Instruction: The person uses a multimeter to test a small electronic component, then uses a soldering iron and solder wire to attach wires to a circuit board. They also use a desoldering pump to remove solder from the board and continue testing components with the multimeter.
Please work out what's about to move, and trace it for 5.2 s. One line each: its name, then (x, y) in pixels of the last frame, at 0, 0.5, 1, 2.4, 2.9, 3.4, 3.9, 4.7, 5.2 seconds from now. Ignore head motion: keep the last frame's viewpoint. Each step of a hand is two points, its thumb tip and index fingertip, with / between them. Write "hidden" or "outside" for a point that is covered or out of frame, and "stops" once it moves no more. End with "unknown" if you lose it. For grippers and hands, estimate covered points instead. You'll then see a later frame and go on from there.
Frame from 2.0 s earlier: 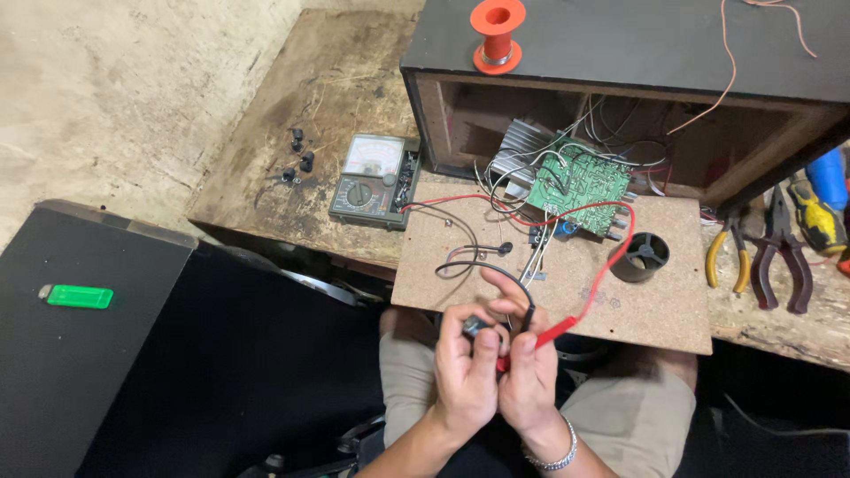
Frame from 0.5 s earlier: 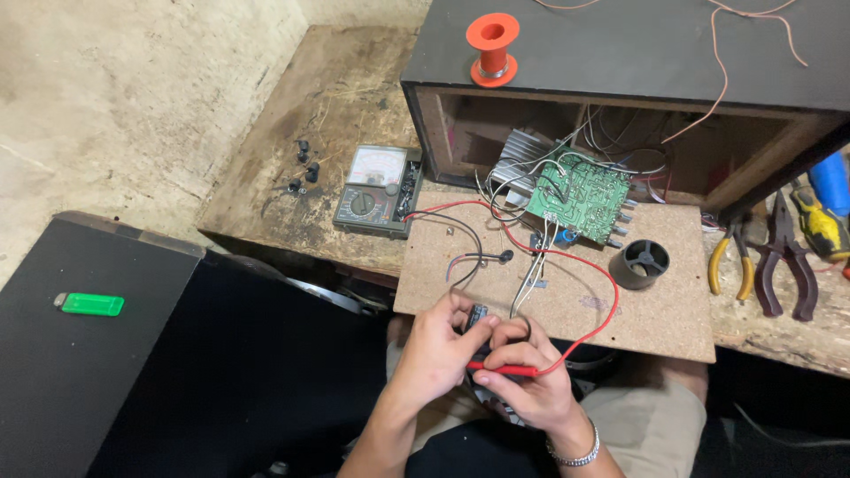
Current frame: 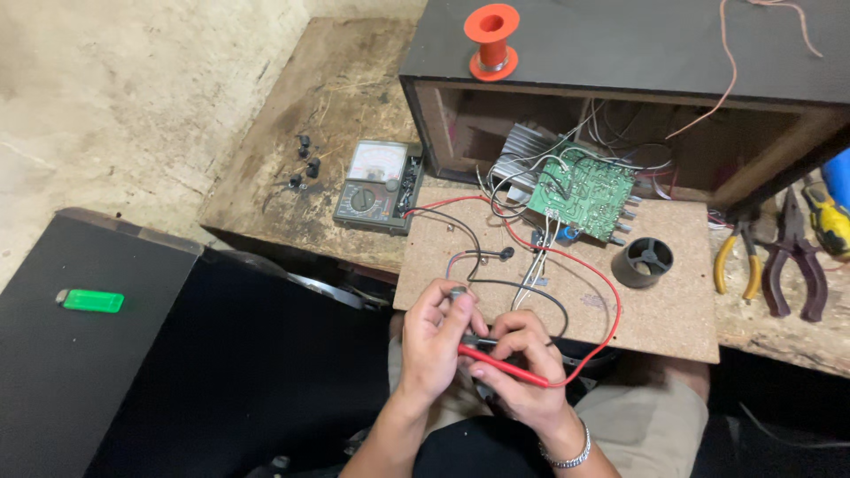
black cylindrical capacitor: (458, 296) (496, 302) (498, 318) (508, 324) (508, 325) (502, 320) (502, 332) (501, 335) (506, 318)
red multimeter probe: (505, 366) (497, 410) (581, 391) (563, 385) stops
black multimeter probe: (494, 341) (523, 360) (599, 346) (579, 341) stops
left hand: (469, 298)/(471, 302) (498, 315)/(519, 301) (501, 334)/(488, 305) (509, 338)/(500, 310) (510, 338)/(500, 312) (493, 325)/(501, 313) (488, 317)/(519, 331) (488, 316)/(511, 340) (500, 326)/(502, 309)
right hand: (474, 367)/(496, 357) (456, 388)/(479, 383) (546, 366)/(555, 367) (525, 347)/(543, 361) (525, 347)/(544, 365) (538, 349)/(543, 361) (530, 349)/(541, 363) (526, 352)/(546, 368) (533, 352)/(539, 363)

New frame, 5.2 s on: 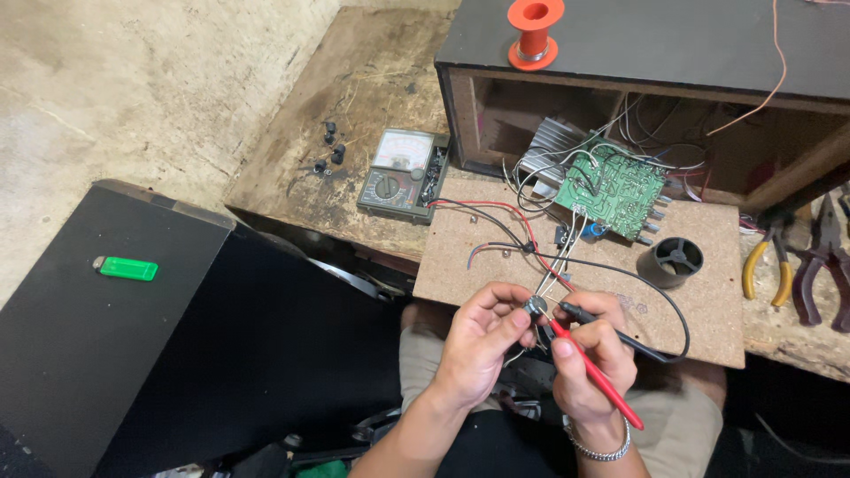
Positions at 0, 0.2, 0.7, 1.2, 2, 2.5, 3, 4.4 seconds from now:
black cylindrical capacitor: (533, 308) (535, 310) (537, 312) (536, 314) (535, 313) (532, 311) (527, 325) (526, 329)
left hand: (527, 316)/(529, 299) (531, 322)/(531, 302) (533, 323)/(531, 302) (533, 324)/(530, 304) (531, 322)/(530, 304) (521, 317)/(529, 304) (514, 308)/(537, 325) (516, 308)/(524, 335)

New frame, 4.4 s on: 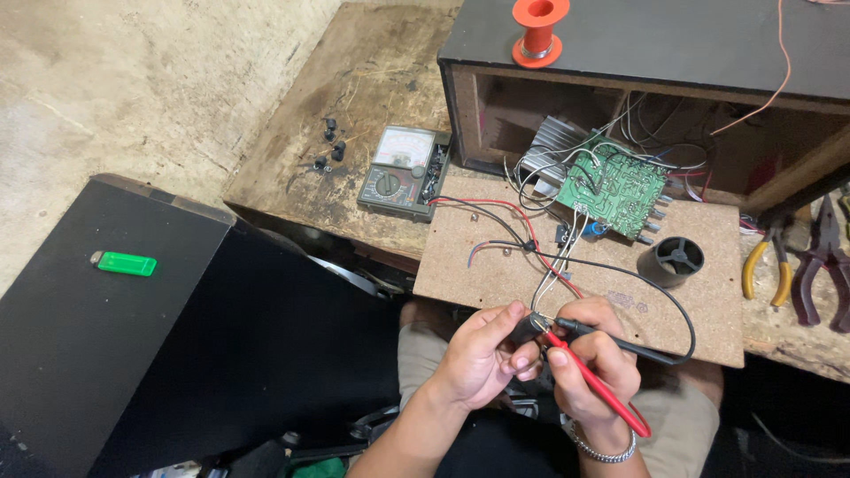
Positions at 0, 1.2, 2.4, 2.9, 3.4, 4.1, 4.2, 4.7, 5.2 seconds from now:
black cylindrical capacitor: (527, 328) (497, 279) (680, 342) (674, 276) (648, 163) (690, 153) (690, 153) (692, 151) (657, 164)
red multimeter probe: (598, 384) (548, 367) stops
green circuit board with heatsink: (612, 189) (612, 189) (643, 183) (665, 170) (655, 164) (658, 162) (659, 162) (658, 158) (652, 144)
left hand: (518, 307)/(526, 334) (500, 294)/(499, 265) (592, 186)/(593, 164) (620, 140)/(609, 155) (609, 131)/(609, 123) (626, 150)/(622, 129) (622, 143)/(617, 134) (634, 142)/(621, 133) (617, 162)/(606, 113)
right hand: (558, 349)/(576, 363) (589, 415)/(593, 402) (671, 351)/(685, 321) (659, 293)/(676, 264) (644, 178)/(652, 149) (688, 165)/(693, 145) (688, 166)/(693, 146) (689, 165)/(697, 144) (652, 175)/(653, 148)

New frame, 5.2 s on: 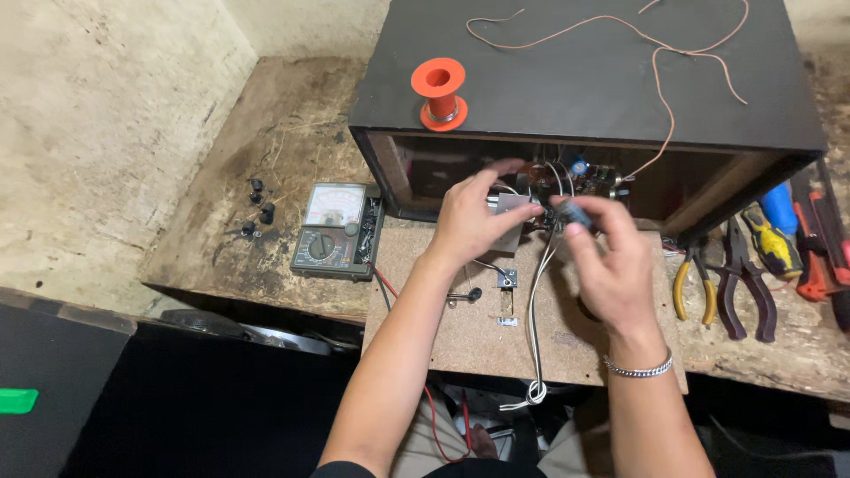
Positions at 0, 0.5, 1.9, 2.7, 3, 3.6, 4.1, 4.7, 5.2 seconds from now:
black cylindrical capacitor: (574, 214) (566, 207) (545, 179) (530, 187) (530, 189) (542, 195) stops
green circuit board with heatsink: (564, 197) (563, 192) (546, 181) (540, 182) (540, 182) (546, 185) stops
left hand: (538, 211)/(520, 164) (536, 214)/(517, 169) (529, 207)/(507, 164) (526, 216)/(501, 164) (526, 218)/(506, 162) (518, 225)/(506, 166) (522, 224)/(510, 168) stops
right hand: (571, 224)/(567, 199) (567, 216)/(569, 190) (548, 189)/(561, 172) (538, 202)/(548, 190) (536, 209)/(540, 187) (551, 215)/(556, 201) (551, 212)/(553, 199) stops

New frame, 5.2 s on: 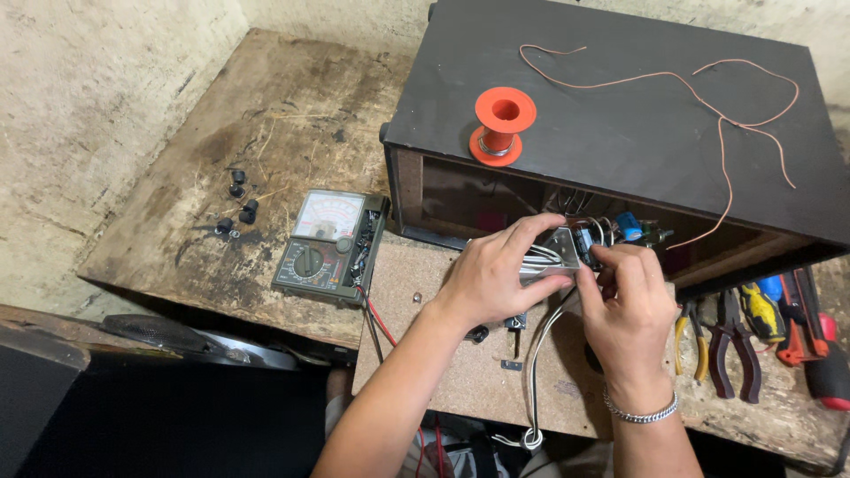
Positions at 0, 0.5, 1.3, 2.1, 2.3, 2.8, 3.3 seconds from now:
black cylindrical capacitor: (584, 244) (585, 244) (582, 242) (576, 242) (578, 247) (579, 269) (586, 330)
green circuit board with heatsink: (604, 240) (606, 238) (605, 239) (603, 243) (601, 251) (596, 275) (598, 314)
left hand: (566, 281)/(563, 218) (565, 282)/(564, 219) (562, 280)/(561, 218) (562, 287)/(568, 222) (560, 289)/(565, 225) (552, 306)/(566, 243) (553, 330)/(594, 307)
right hand: (586, 261)/(596, 251) (583, 258)/(597, 244) (582, 264)/(588, 242) (573, 262)/(580, 247) (577, 264)/(621, 218) (573, 291)/(597, 250) (581, 344)/(608, 306)

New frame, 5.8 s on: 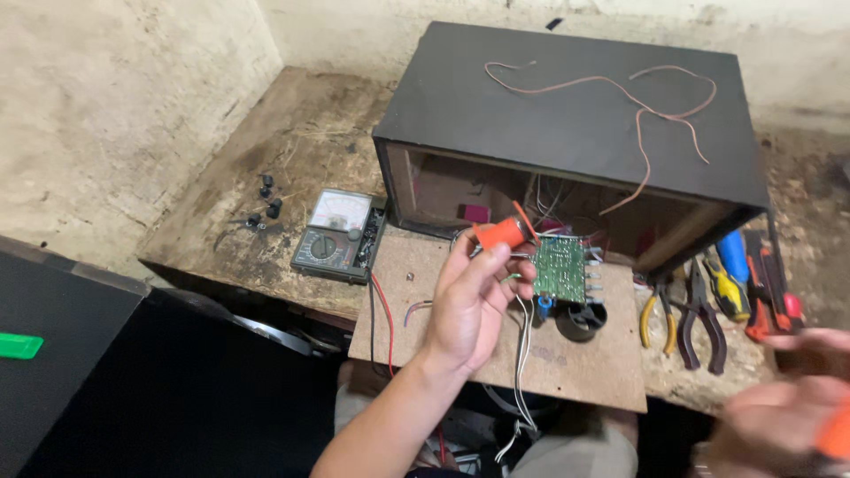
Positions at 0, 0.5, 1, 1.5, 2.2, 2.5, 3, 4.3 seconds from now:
orange solder wire spool: (505, 232) (540, 311) (544, 327) (513, 382) (487, 346) (461, 288) (471, 290) (481, 290)
orange-handled soldering iron: (834, 436) (630, 294) (629, 306) (578, 326) (605, 314) (640, 328) (616, 311) (615, 307)
left hand: (504, 254)/(504, 233) (543, 353)/(523, 306) (557, 363)/(528, 319) (491, 398)/(517, 360) (494, 358)/(481, 323) (469, 295)/(455, 277) (478, 296)/(466, 282) (490, 297)/(476, 283)
right hand: (797, 382)/(798, 353) (567, 345)/(616, 346) (572, 350)/(615, 364) (553, 370)/(563, 377) (581, 367)/(602, 361) (687, 353)/(685, 327) (658, 314)/(650, 308) (657, 309)/(649, 302)

